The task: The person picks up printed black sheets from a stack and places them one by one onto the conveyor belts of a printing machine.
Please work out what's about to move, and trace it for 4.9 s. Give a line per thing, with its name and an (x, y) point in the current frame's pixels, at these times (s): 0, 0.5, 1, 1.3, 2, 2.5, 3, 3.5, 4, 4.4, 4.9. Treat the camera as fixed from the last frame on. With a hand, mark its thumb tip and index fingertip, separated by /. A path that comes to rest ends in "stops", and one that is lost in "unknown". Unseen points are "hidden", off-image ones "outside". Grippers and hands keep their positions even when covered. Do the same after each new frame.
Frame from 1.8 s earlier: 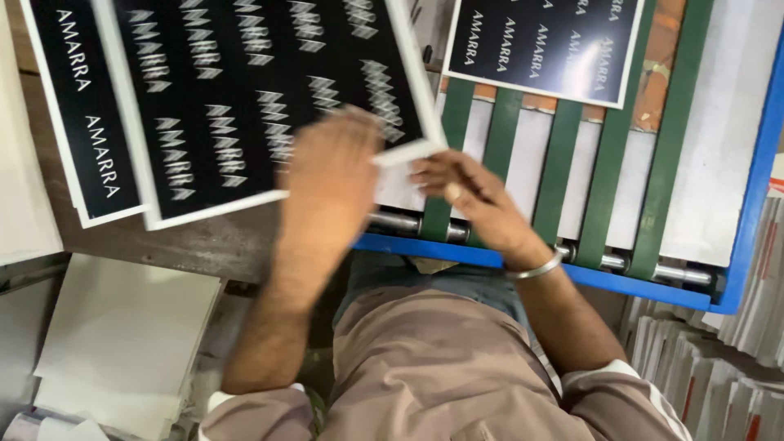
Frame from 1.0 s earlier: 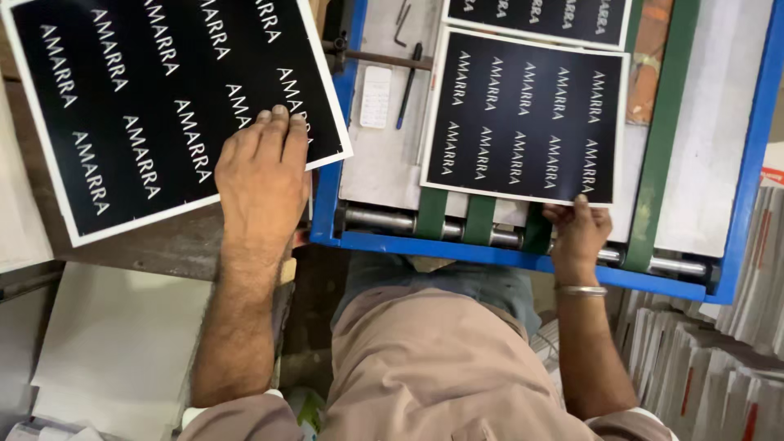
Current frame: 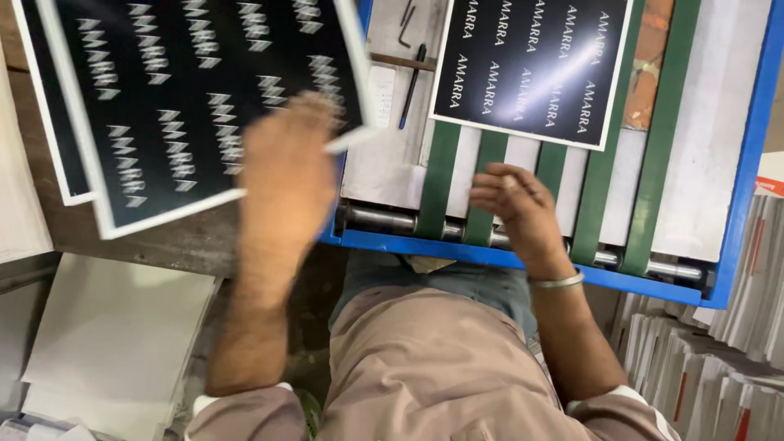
black AMARRA printed sheet: (208, 92) (453, 87) (529, 143) (520, 133) (530, 88) (538, 25) (538, 25) (538, 25) (538, 25) (538, 25) hidden
black AMARRA printed sheet: (51, 116) (51, 116) (51, 116) (51, 116) (51, 116) (268, 100) (490, 98) (515, 155) (522, 113) (529, 83) (529, 83)
black AMARRA printed sheet: hidden hidden hidden hidden hidden (191, 81) (191, 81) (191, 81) (191, 81) (193, 80) (237, 91)
left hand: (326, 155)/(326, 105) (366, 159)/(331, 98) (306, 135)/(310, 109) (305, 138)/(311, 116) (318, 168)/(301, 121) (370, 177)/(361, 122) (344, 160)/(313, 107) (300, 135)/(304, 115) (302, 137)/(303, 119) (294, 165)/(288, 124) (311, 163)/(307, 117)
right hand: (509, 181)/(493, 170) (558, 158)/(554, 150) (584, 222)/(582, 220) (576, 214)/(572, 207) (588, 176)/(575, 177) (487, 194)/(474, 170) (570, 174)/(569, 169) (572, 234)/(573, 229) (572, 190)/(568, 188) (569, 198)/(556, 194) (490, 200)/(475, 183)

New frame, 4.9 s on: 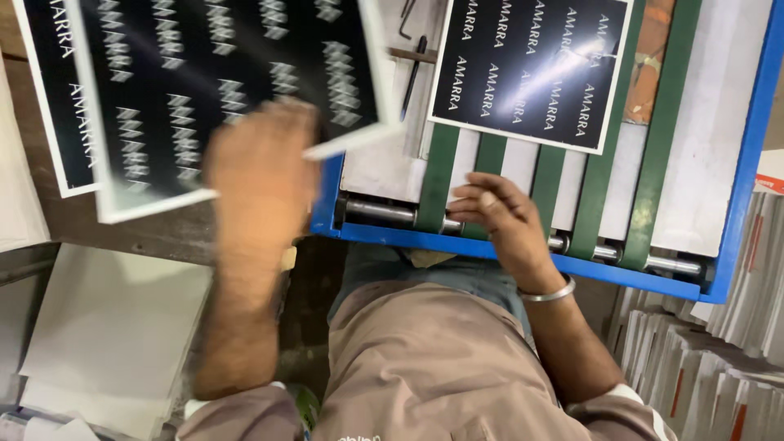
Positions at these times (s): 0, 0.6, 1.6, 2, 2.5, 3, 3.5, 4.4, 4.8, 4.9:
black AMARRA printed sheet: (227, 86) (502, 93) (521, 101) (537, 11) (537, 11) (537, 11) (537, 11) (537, 11) hidden hidden
black AMARRA printed sheet: (59, 92) (59, 92) (59, 92) (157, 73) (337, 114) (530, 121) (508, 151) (524, 79) stops
black AMARRA printed sheet: hidden hidden hidden (180, 74) (180, 74) (180, 74) (180, 74) (184, 76) (218, 79) (308, 90)
left hand: (305, 160)/(299, 112) (322, 151)/(295, 105) (295, 139)/(289, 112) (241, 133)/(241, 95) (443, 215)/(442, 168) (297, 123)/(295, 88) (298, 128)/(301, 114) (287, 159)/(276, 112) (300, 155)/(299, 107) (389, 186)/(392, 143)
right hand: (486, 195)/(471, 178) (577, 172)/(576, 165) (562, 187)/(556, 187) (556, 198)/(546, 192) (485, 176)/(473, 166) (593, 199)/(593, 190) (560, 237)/(556, 231) (548, 205)/(534, 200) (487, 197)/(473, 182) (453, 212)/(435, 189)

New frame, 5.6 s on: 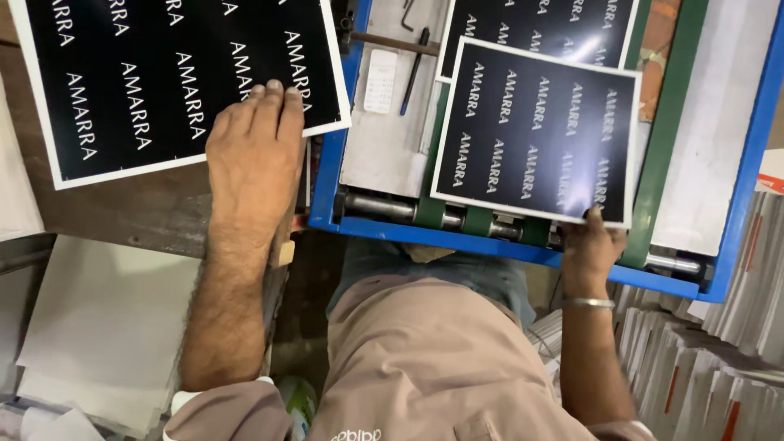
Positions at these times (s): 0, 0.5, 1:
black AMARRA printed sheet: (537, 132) (516, 145) (528, 110)
left hand: (292, 120)/(295, 90) (291, 130)/(299, 104) (317, 152)/(299, 107)
right hand: (595, 207)/(597, 202) (570, 224)/(566, 219) (567, 193)/(557, 193)

